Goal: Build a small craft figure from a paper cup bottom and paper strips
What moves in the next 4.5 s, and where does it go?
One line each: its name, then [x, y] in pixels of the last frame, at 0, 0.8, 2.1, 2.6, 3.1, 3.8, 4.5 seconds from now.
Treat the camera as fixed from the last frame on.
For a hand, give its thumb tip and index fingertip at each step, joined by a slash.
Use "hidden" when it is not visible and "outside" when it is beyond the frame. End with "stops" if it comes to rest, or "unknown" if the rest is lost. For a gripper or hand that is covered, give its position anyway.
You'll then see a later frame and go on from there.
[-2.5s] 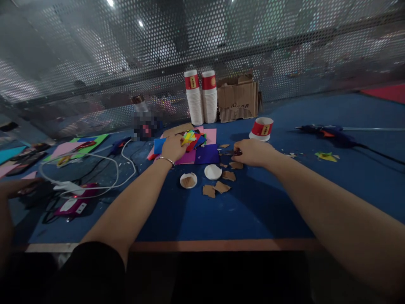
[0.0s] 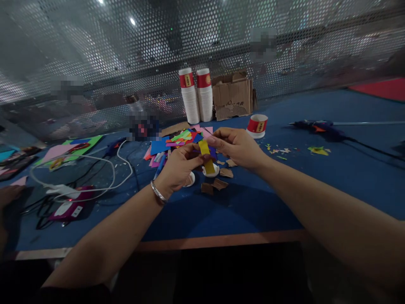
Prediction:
yellow paper strip: [206, 157] [211, 160] [202, 148] [208, 156] [206, 155] [204, 157] [197, 158]
small scissors: [211, 136] [210, 143] [205, 142] [207, 140] [209, 140] [208, 142] [209, 143]
left hand: [216, 159]/[207, 153] [217, 154]/[207, 157] [208, 148]/[195, 146] [214, 153]/[201, 153] [213, 151]/[204, 153] [213, 155]/[206, 150] [209, 152]/[206, 148]
right hand: [203, 139]/[214, 148] [201, 144]/[216, 158] [202, 143]/[215, 155] [201, 143]/[217, 157] stops

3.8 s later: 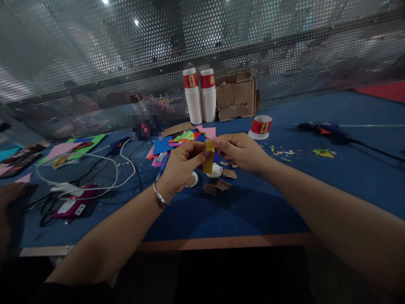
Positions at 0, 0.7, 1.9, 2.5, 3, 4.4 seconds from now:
yellow paper strip: [208, 157] [202, 158] [192, 146] [194, 144] [192, 140] [194, 139]
left hand: [218, 156]/[210, 150] [214, 153]/[210, 148] [205, 149]/[200, 143] [202, 148]/[192, 141] [202, 143]/[191, 139] [199, 142]/[191, 137]
right hand: [208, 139]/[224, 156] [208, 141]/[223, 157] [209, 139]/[224, 154] [207, 145]/[217, 157] stops

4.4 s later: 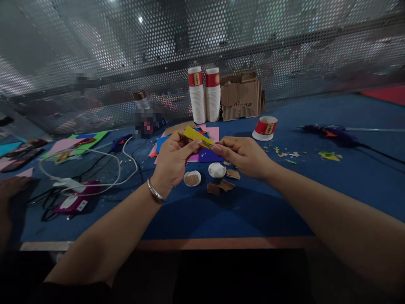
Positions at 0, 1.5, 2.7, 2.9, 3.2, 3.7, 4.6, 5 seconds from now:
yellow paper strip: [199, 138] [202, 144] [212, 149] [213, 150] [230, 169] [205, 150] [210, 151] [197, 144]
small scissors: [213, 147] [213, 149] [214, 149] [215, 148] [215, 146] [234, 144] [221, 140] [219, 141]
left hand: [204, 141]/[196, 135] [212, 148]/[203, 142] [213, 147]/[208, 149] [210, 143]/[206, 149] [225, 154]/[219, 161] [204, 149]/[197, 146] [217, 155]/[210, 154] [211, 148]/[208, 146]
right hand: [211, 147]/[225, 159] [210, 148]/[228, 161] [209, 146]/[229, 159] [210, 145]/[229, 159] [209, 145]/[223, 161] [224, 146]/[238, 153] [211, 149]/[223, 152] [212, 148]/[222, 153]

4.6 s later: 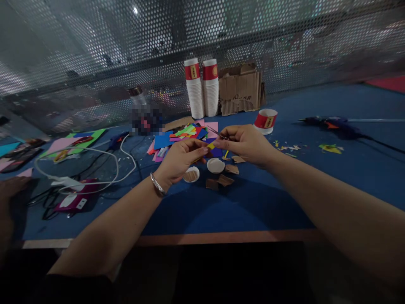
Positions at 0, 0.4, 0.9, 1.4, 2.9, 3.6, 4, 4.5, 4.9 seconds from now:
yellow paper strip: [208, 146] [195, 139] [194, 138] [195, 139] [197, 137] [193, 141] [194, 142] [196, 146] [199, 143]
left hand: [214, 150]/[208, 149] [209, 144]/[206, 141] [205, 139]/[204, 138] [209, 141]/[206, 139] [205, 135]/[200, 139] [209, 141]/[188, 134] [210, 144]/[187, 137] [213, 149]/[192, 138] [214, 151]/[203, 134]
right hand: [209, 144]/[222, 147] [209, 143]/[220, 148] [211, 136]/[221, 153] [211, 135]/[225, 153] [211, 134]/[221, 153] [211, 132]/[221, 153] [210, 135]/[221, 154] [212, 131]/[223, 149] [208, 143]/[219, 147]

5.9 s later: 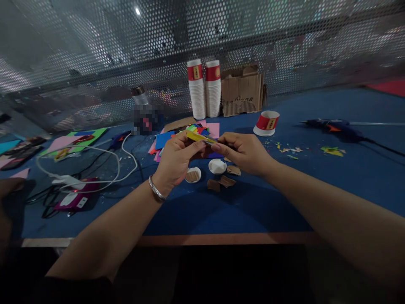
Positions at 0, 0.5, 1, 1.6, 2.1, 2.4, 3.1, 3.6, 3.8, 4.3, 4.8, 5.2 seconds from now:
yellow paper strip: [199, 138] [198, 137] [197, 138] [198, 140] [201, 137] [197, 136] [214, 143] [210, 141] [208, 138] [200, 134] stops
small scissors: [214, 143] [214, 142] [213, 144] [213, 144] [215, 142] [220, 138] [225, 132] [221, 138] [221, 136] [219, 137] [215, 139] [215, 141]
left hand: [212, 142]/[205, 141] [208, 142]/[203, 143] [209, 142]/[205, 144] [213, 144]/[209, 145] [210, 141]/[207, 141] [207, 138]/[204, 138] [211, 149]/[216, 135] [218, 151]/[204, 147] [217, 148]/[203, 144] [213, 141]/[204, 141] [209, 138]/[202, 133] [210, 139]/[204, 135]
right hand: [210, 146]/[217, 154] [211, 146]/[219, 154] [212, 145]/[224, 155] [212, 146]/[225, 155] [210, 147]/[224, 153] [212, 140]/[227, 151] [211, 147]/[220, 143] [209, 150]/[220, 151] [209, 148]/[220, 150] [210, 146]/[217, 149] [209, 147]/[219, 151] [212, 145]/[222, 155]

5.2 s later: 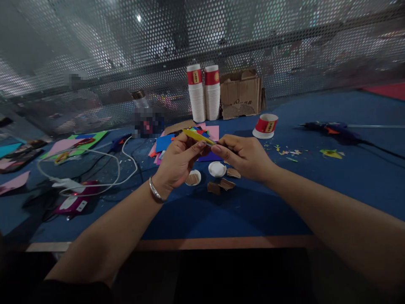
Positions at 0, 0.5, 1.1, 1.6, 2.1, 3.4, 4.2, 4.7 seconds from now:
yellow paper strip: [197, 137] [196, 138] [198, 141] [199, 140] [199, 142] [237, 201] [231, 199] [231, 199]
small scissors: [214, 144] [213, 144] [213, 145] [215, 146] [213, 146] [233, 149] stops
white paper cup bottom: [217, 170] [217, 170] [217, 170] [217, 170] [217, 170] [217, 170] [218, 167] [211, 164]
left hand: [210, 142]/[203, 139] [210, 144]/[206, 141] [211, 147]/[208, 144] [209, 143]/[205, 142] [210, 146]/[206, 146] [232, 200]/[238, 202] [222, 176]/[219, 177] [215, 169]/[209, 169]
right hand: [211, 148]/[221, 158] [211, 147]/[224, 159] [212, 146]/[224, 159] [211, 144]/[226, 158] [211, 147]/[226, 159] [231, 153]/[239, 153] stops

